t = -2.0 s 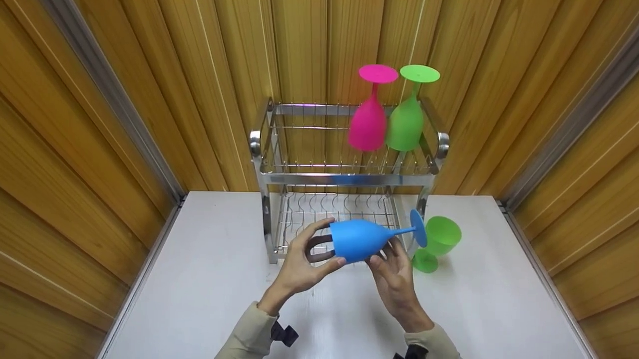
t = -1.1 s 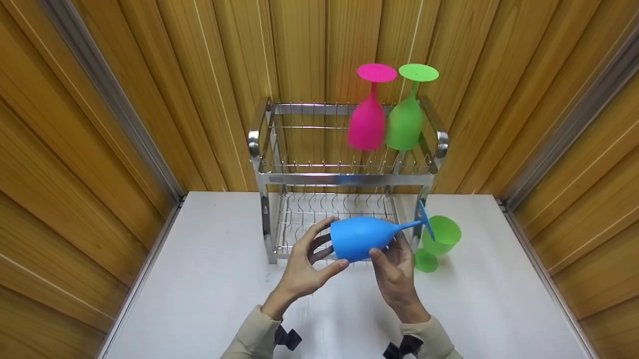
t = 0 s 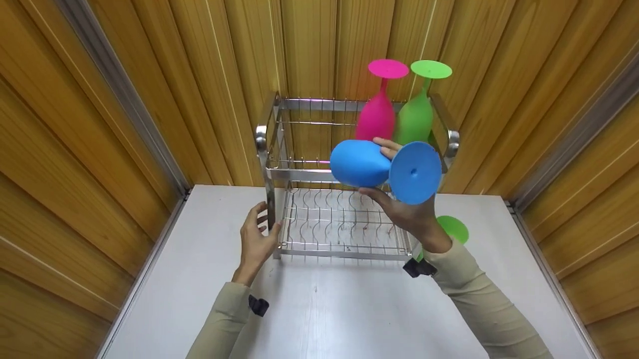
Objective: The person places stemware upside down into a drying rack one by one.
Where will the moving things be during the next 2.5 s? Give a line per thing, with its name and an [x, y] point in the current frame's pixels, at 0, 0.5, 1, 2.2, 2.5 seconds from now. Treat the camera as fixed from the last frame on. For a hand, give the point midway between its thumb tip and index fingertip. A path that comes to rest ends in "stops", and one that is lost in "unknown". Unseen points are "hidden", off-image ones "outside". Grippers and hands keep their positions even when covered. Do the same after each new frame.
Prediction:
blue plastic wine glass: [373, 166] [360, 130] [344, 103] [338, 108] [337, 109]
right hand: [376, 174] [364, 135] [347, 105] [341, 108] [342, 109]

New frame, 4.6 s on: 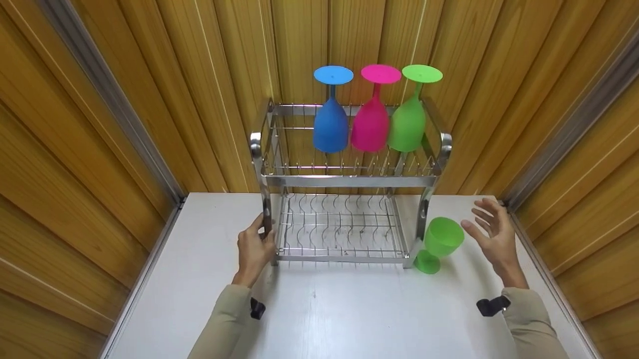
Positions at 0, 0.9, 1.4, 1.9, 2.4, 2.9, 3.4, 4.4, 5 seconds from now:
green plastic wine glass: [439, 243] [441, 243] [440, 243] [443, 242] [453, 237] [457, 234] [451, 235] [399, 250] [381, 263]
left hand: [278, 225] [279, 226] [279, 227] [279, 227] [277, 227] [272, 232] [290, 236] [346, 248] [361, 264]
right hand: [478, 215] [450, 249] [443, 249] [445, 247] [458, 243] [463, 241] [457, 243] [402, 254] [383, 268]

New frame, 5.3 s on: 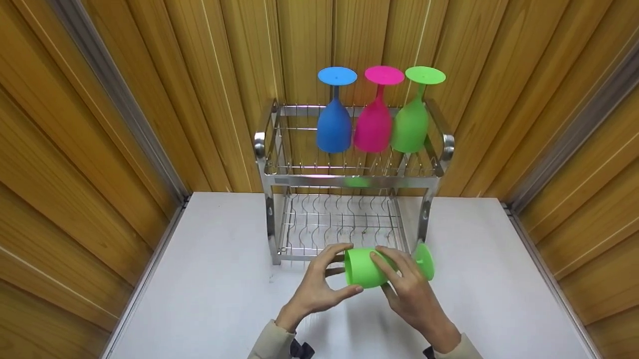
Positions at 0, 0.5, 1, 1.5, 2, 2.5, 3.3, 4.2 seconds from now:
green plastic wine glass: [380, 266] [372, 260] [366, 254] [376, 260] [380, 258] [377, 246] [348, 186] [297, 113]
left hand: [364, 269] [352, 262] [342, 257] [352, 262] [356, 261] [341, 253] [286, 238] [278, 235]
right hand: [383, 272] [378, 278] [377, 282] [386, 261] [386, 259] [382, 245] [351, 190] [298, 115]

